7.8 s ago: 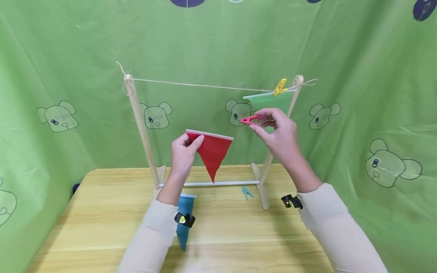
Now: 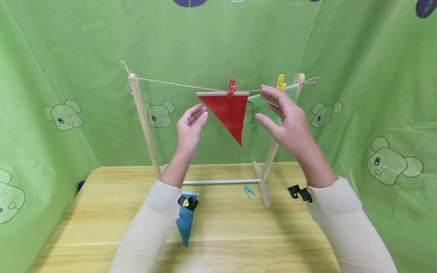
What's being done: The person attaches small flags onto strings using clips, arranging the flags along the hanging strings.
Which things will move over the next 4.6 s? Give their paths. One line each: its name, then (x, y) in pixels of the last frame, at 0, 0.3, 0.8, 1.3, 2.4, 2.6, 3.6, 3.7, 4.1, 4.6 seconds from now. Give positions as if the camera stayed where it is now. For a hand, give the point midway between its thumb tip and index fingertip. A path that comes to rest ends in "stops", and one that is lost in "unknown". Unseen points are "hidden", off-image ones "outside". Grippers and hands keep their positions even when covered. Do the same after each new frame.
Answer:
left hand: (216, 109) (213, 117) (206, 133) (201, 147) (199, 179) (199, 183) (194, 188) (194, 188) (193, 190) (193, 191)
right hand: (269, 104) (272, 116) (274, 136) (272, 151) (259, 178) (258, 181) (256, 189) stops

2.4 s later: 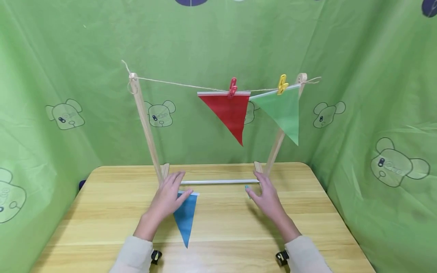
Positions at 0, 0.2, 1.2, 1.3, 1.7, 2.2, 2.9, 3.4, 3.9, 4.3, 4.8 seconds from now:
left hand: (200, 180) (199, 183) (195, 188) (195, 188) (194, 190) (194, 192) (193, 196) stops
right hand: (260, 179) (259, 182) (257, 189) (258, 190) (258, 192) stops

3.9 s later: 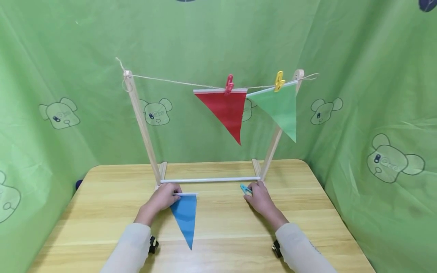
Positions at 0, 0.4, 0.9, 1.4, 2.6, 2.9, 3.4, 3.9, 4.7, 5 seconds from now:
blue triangular flag: (186, 212) (191, 213) (190, 212) (188, 214) (187, 205) (186, 199) (184, 190) (182, 183) (181, 166) (182, 162)
light blue clothespin: (246, 190) (246, 190) (246, 190) (247, 191) (247, 180) (246, 177) (243, 168) (241, 160) (239, 148) (236, 141)
left hand: (192, 197) (194, 198) (191, 197) (194, 195) (189, 188) (190, 184) (189, 174) (188, 166) (185, 151) (184, 146)
right hand: (257, 192) (258, 192) (258, 192) (259, 192) (259, 181) (257, 178) (255, 169) (254, 160) (253, 148) (250, 142)

